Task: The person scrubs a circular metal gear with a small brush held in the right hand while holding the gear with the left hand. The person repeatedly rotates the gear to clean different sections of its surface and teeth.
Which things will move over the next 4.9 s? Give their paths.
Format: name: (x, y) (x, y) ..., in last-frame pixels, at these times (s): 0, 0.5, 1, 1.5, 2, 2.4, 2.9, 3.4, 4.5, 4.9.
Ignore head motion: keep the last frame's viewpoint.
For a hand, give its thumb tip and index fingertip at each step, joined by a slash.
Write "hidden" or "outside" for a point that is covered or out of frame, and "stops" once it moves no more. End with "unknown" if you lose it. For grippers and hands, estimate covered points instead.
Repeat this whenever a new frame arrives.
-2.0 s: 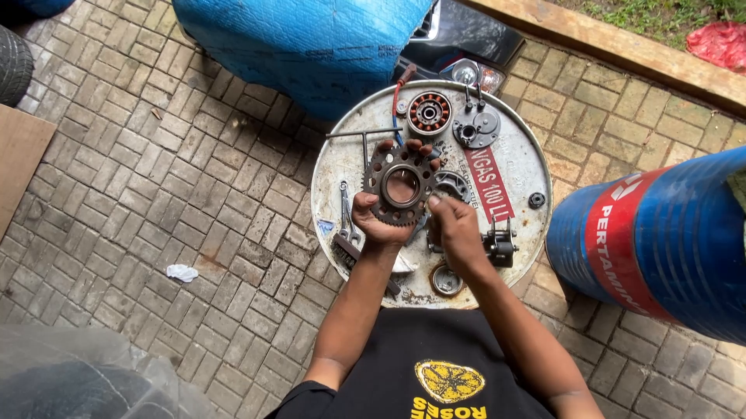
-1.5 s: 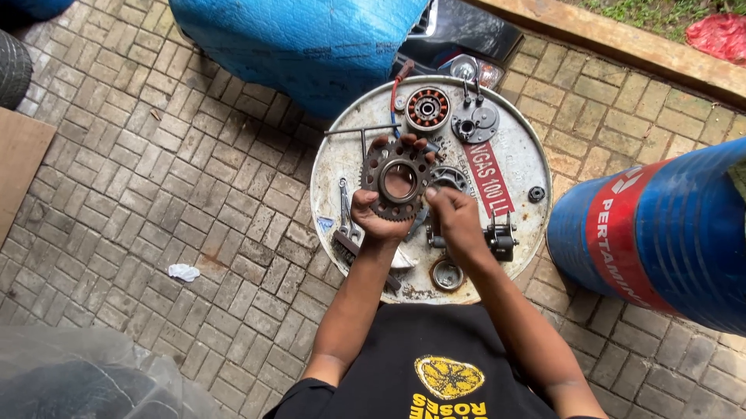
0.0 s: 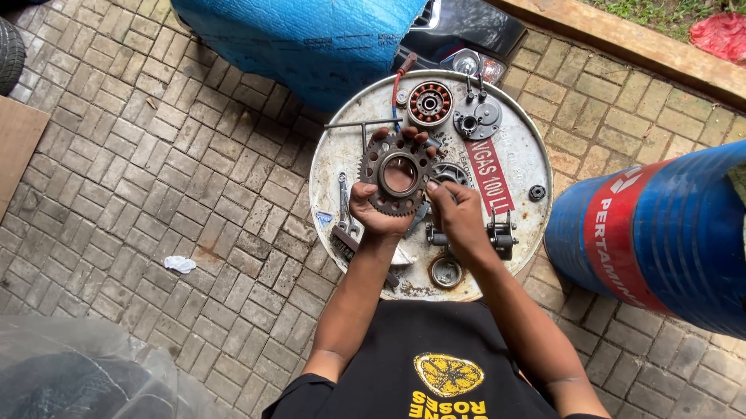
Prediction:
small brush: (438, 185) (423, 204) (434, 210) (442, 194) (443, 190) (426, 213) (426, 209) (445, 190) (435, 202) (436, 205)
left hand: (373, 190)/(383, 132) (372, 192)/(381, 135) (370, 191)/(388, 133) (370, 185)/(399, 131) (372, 188)/(391, 124) (371, 189)/(386, 127) (371, 195)/(379, 131) (374, 193)/(384, 130) (369, 190)/(386, 129) (370, 190)/(391, 131)
right hand: (429, 184)/(439, 212) (419, 199)/(431, 227) (416, 204)/(430, 234) (423, 189)/(434, 212) (431, 185)/(430, 203) (419, 203)/(421, 229) (414, 198)/(420, 229) (429, 184)/(433, 212) (420, 194)/(426, 218) (421, 196)/(423, 223)

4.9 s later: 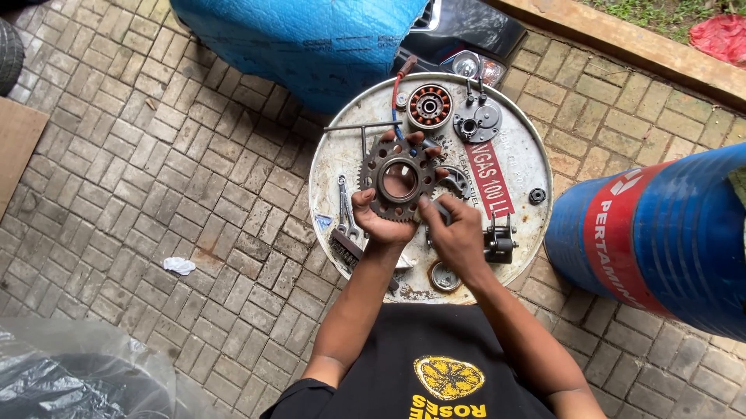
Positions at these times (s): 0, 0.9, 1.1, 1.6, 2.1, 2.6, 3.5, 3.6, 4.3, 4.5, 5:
small brush: (435, 208) (418, 211) (425, 204) (421, 215) (417, 220) (418, 213) (418, 215) (430, 199) (419, 217) (427, 205) (427, 206)
right hand: (420, 199)/(422, 227) (424, 200)/(422, 229) (425, 196)/(434, 222) (419, 204)/(427, 232) (414, 213)/(427, 240) (418, 203)/(425, 233) (416, 208)/(430, 236) (427, 193)/(439, 223) (414, 205)/(429, 236) (424, 197)/(436, 227) (420, 199)/(433, 229)

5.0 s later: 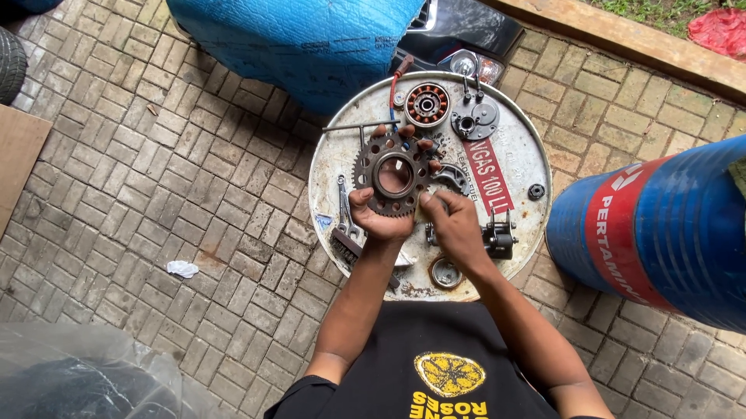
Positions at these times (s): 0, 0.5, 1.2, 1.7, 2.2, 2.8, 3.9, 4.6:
small brush: (425, 203) (421, 215) (423, 202) (425, 212) (431, 209) (430, 209) (447, 218) (435, 209)
left hand: (368, 195)/(380, 129) (368, 194)/(383, 128) (368, 194)/(382, 130) (368, 195)/(384, 130) (368, 196)/(385, 131) (367, 196)/(386, 130) (347, 179)/(385, 127) (350, 184)/(385, 129)
right hand: (418, 195)/(431, 225) (412, 207)/(426, 235) (419, 192)/(436, 224) (411, 207)/(427, 236) (417, 203)/(432, 233) (415, 206)/(430, 236) (429, 209)/(427, 205) (425, 201)/(424, 227)

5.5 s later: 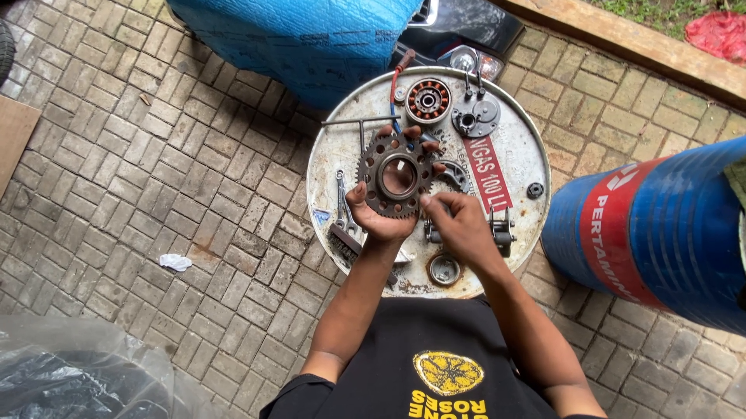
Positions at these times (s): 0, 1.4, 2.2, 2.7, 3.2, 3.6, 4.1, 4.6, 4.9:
small brush: (435, 204) (440, 189) (442, 192) (444, 187) (432, 201) (442, 193) (443, 188) (455, 181) (443, 193)
right hand: (425, 199)/(425, 224) (423, 188)/(430, 221) (425, 189)/(433, 221) (431, 179)/(438, 212) (416, 195)/(426, 228) (427, 188)/(425, 218) (424, 187)/(432, 217) (453, 177)/(452, 211) (429, 199)/(433, 206)

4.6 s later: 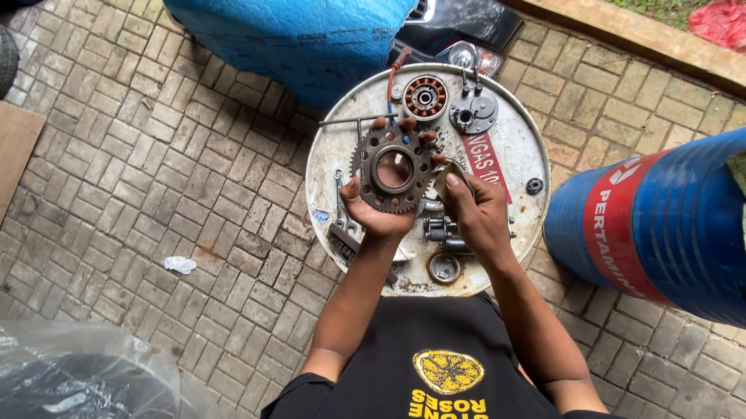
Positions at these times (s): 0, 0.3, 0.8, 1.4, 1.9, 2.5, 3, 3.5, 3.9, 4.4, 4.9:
small brush: (450, 178) (439, 190) (439, 192) (436, 200) (436, 201) (423, 207) (427, 205) (437, 189) (424, 208) (431, 196) (442, 185)
right hand: (448, 173)/(448, 207) (425, 197)/(429, 204) (422, 199)/(428, 182) (432, 213)/(438, 200) (418, 205)/(427, 200) (409, 204)/(421, 209) (409, 203)/(419, 207) (425, 186)/(433, 194) (409, 205)/(419, 211) (421, 192)/(429, 203) (432, 182)/(441, 193)

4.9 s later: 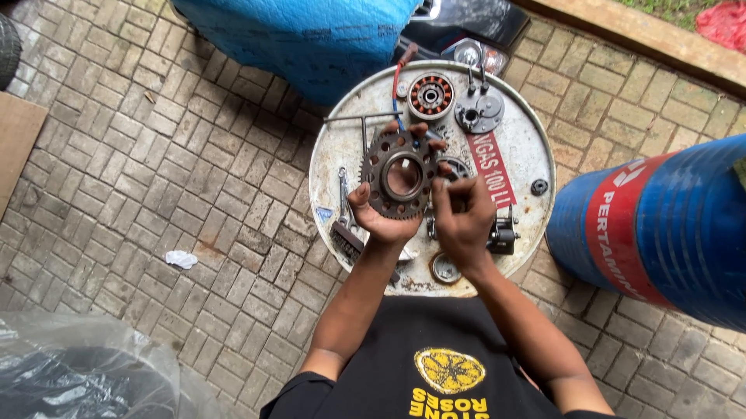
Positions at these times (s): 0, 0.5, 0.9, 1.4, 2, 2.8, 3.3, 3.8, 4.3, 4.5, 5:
small brush: (446, 185) (443, 183) (433, 194) (441, 181) (436, 187) (436, 185) (438, 196) (448, 200) stops
right hand: (437, 182)/(445, 193) (432, 181)/(443, 193) (422, 193)/(431, 206) (431, 178)/(442, 189) (426, 187)/(437, 202) (429, 184)/(440, 194) (426, 189)/(441, 196) (430, 206)/(436, 192) (434, 201)/(441, 194) (431, 203)/(437, 197) (428, 204)/(437, 197)

